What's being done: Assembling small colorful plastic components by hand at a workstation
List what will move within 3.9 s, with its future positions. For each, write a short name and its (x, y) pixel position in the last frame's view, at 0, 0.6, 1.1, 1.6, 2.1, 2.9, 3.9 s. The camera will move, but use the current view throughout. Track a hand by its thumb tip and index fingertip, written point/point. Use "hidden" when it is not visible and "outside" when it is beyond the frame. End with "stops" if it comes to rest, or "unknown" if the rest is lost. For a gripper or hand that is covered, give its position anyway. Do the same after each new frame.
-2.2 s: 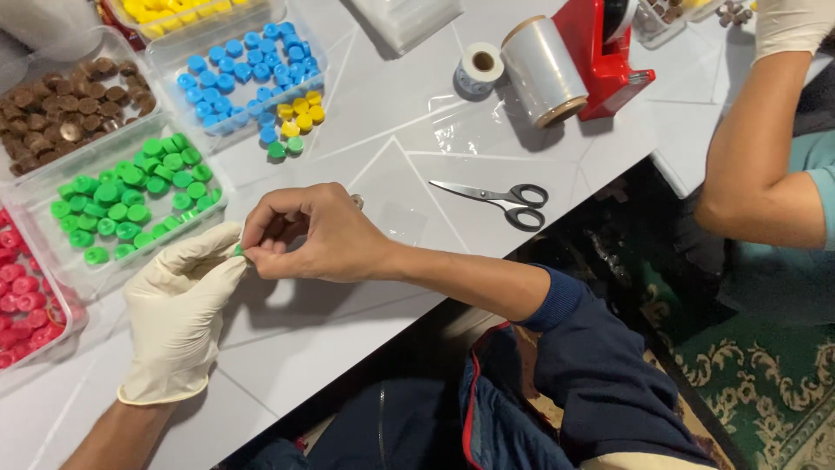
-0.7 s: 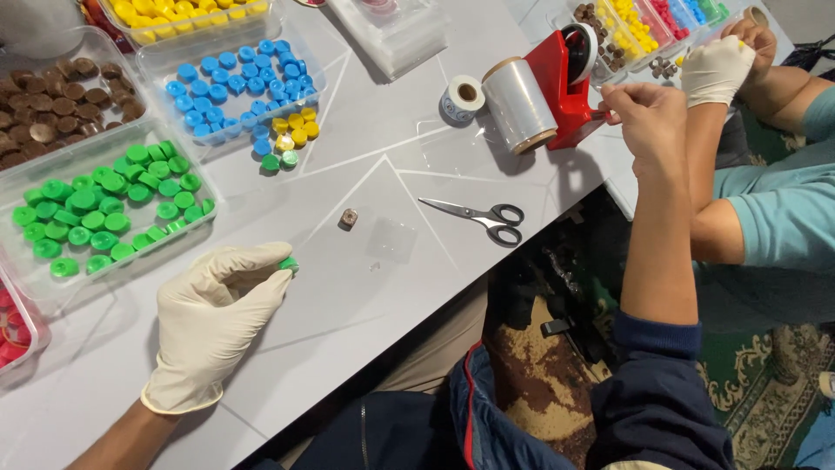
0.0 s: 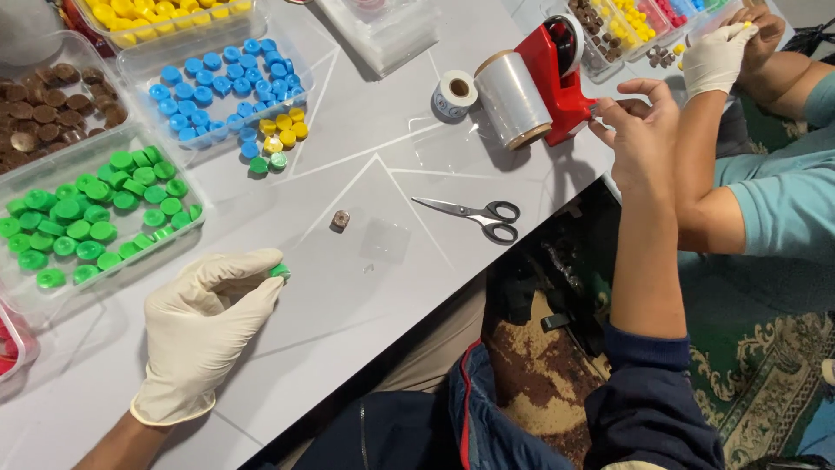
small green cap-shaped piece: (279, 272) (280, 270) (279, 270) (280, 270) (279, 269) (252, 249) (254, 254)
left hand: (277, 286)/(269, 260) (280, 286)/(271, 260) (277, 286)/(269, 260) (279, 286)/(268, 261) (277, 285)/(269, 261) (259, 257)/(240, 237) (261, 261)/(245, 238)
right hand: (603, 101)/(622, 91) (604, 113)/(623, 106) (601, 121)/(603, 96) (602, 118)/(605, 93) (591, 137)/(597, 115) (414, 205)/(410, 202) (263, 258)/(261, 242)

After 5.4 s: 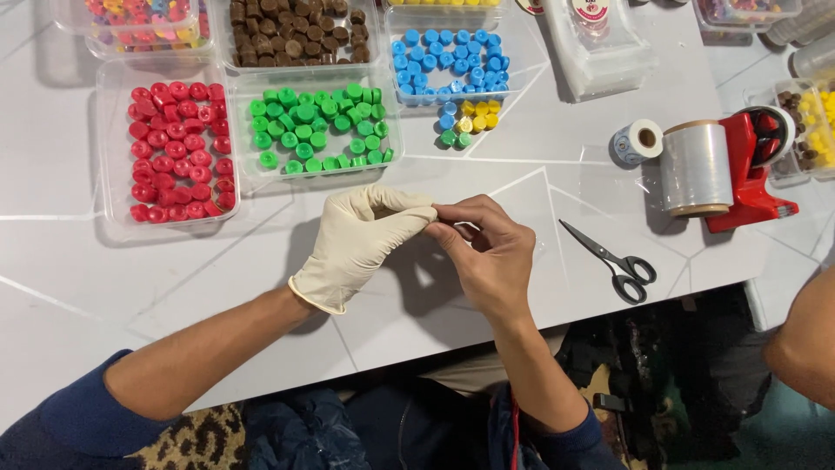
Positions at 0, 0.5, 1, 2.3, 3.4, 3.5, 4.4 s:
left hand: (434, 212)/(426, 204) (431, 206)/(425, 200) (453, 241)/(451, 195) (444, 244)/(451, 184) (444, 244)/(446, 201) (447, 250)/(449, 205) (443, 251)/(452, 206)
right hand: (428, 223)/(436, 206) (429, 229)/(440, 201) (437, 243)/(435, 221) (439, 236)/(437, 224) (440, 236)/(443, 233) (442, 233)/(443, 238) (438, 235)/(442, 240)

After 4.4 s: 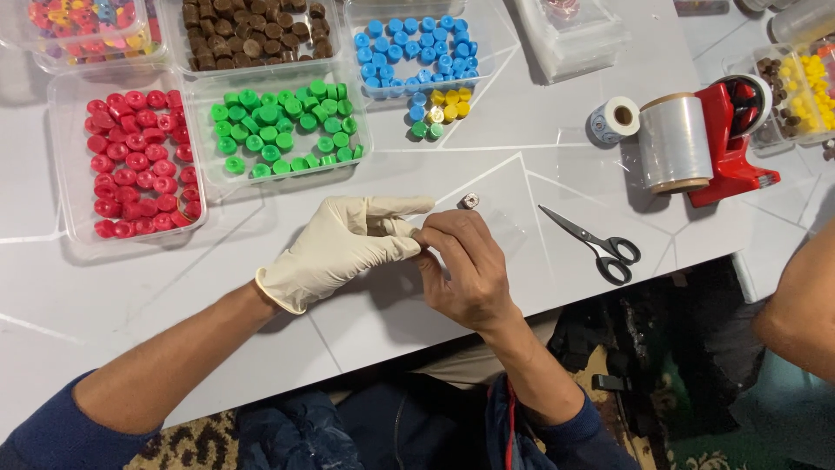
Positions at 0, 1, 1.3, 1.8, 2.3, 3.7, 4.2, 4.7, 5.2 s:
small green cap-shaped piece: hidden (494, 143) (462, 139) (452, 131) stops
small clear plastic film square: hidden (499, 237) (499, 237) (499, 237) (517, 238) hidden (423, 247) (422, 224) (422, 216)
left hand: (420, 250)/(427, 203) (416, 240)/(428, 217) (437, 291)/(451, 262) (434, 298)/(449, 265) (502, 338)/(524, 251) (449, 313)/(465, 239) (394, 248)/(436, 221) (416, 240)/(419, 210) (411, 235)/(418, 209)
right hand: (412, 234)/(416, 239) (497, 149)/(495, 136) (468, 139)/(468, 129) (514, 133)/(508, 129) (579, 252)/(580, 247) (545, 306)/(551, 292) (445, 255)/(435, 225) (433, 234)/(419, 191) (435, 219)/(424, 185)

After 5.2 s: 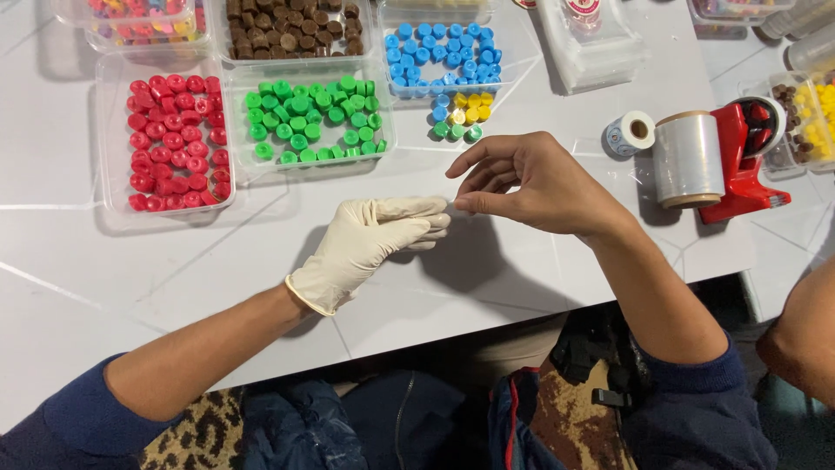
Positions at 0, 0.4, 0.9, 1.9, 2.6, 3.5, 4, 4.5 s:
small clear plastic film square: (444, 209) (410, 196) (401, 203) (398, 196) (387, 197) (283, 232) (241, 232) (278, 215)
left hand: (432, 226)/(439, 203) (397, 210)/(401, 187) (386, 210)/(398, 191) (383, 204)/(396, 190) (373, 210)/(388, 193) (268, 259)/(284, 230) (227, 256)/(248, 229) (264, 230)/(277, 201)
right hand: (457, 211)/(448, 179) (515, 153)/(507, 122) (481, 35)/(484, 24) (472, 27)/(463, 32) (480, 17)/(475, 18) (213, 124)/(206, 124) (198, 165)/(184, 163) (280, 160)/(273, 149)

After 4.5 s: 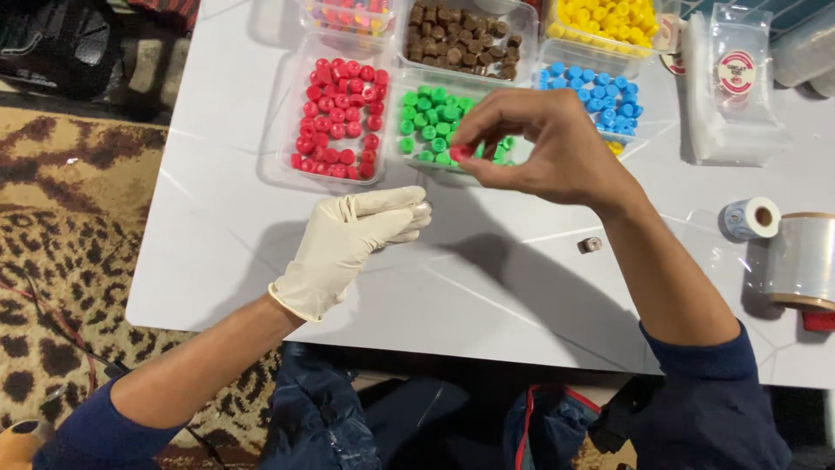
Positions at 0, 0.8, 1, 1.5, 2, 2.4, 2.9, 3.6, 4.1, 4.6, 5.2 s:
small red cap-shaped piece: (461, 153) (539, 197) (539, 194) (538, 189) (536, 188) (541, 192) (544, 196) (548, 201) (537, 195) (524, 189) (525, 180)
small clear plastic film square: (421, 206) (537, 201) (537, 198) (538, 198) (536, 193) (542, 192) (544, 196) (548, 201) (537, 195) (527, 189) (525, 180)
left hand: (413, 217)/(420, 194) (529, 207)/(536, 178) (532, 206)/(537, 178) (543, 200)/(538, 176) (538, 199)/(534, 173) (548, 199)/(528, 136) (544, 207)/(535, 135) (546, 212)/(529, 147) (536, 202)/(528, 153) (533, 203)/(517, 161) (531, 193)/(519, 156)
right hand: (457, 161)/(457, 151) (554, 205)/(553, 189) (548, 202)/(551, 187) (544, 208)/(558, 140) (539, 204)/(548, 156) (542, 209)/(552, 154) (542, 212)/(553, 155) (555, 211)/(553, 166) (547, 206)/(544, 171) (539, 192)/(542, 182) (534, 190)/(530, 183)

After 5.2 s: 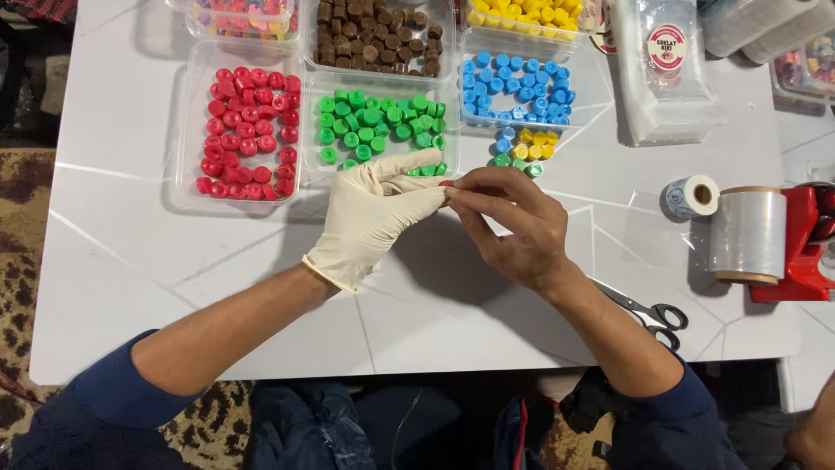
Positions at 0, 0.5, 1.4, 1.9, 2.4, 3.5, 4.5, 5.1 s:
small red cap-shaped piece: (446, 184) (448, 180) hidden hidden (450, 197) (452, 200) (478, 179) (452, 188)
small clear plastic film square: (446, 184) (448, 180) hidden hidden (450, 197) (452, 200) (478, 179) (452, 188)
left hand: (455, 197)/(442, 158) (461, 191)/(444, 157) (449, 194)/(450, 169) (454, 192)/(450, 167) (467, 216)/(454, 164) (466, 210)/(459, 161) (472, 215)/(480, 188) (457, 197)/(449, 174)
right hand: (454, 196)/(447, 190) (450, 204)/(449, 201) (453, 201)/(447, 201) (456, 201)/(453, 196) (453, 208)/(472, 177) (465, 199)/(460, 189) (481, 186)/(476, 185) (462, 193)/(457, 202)

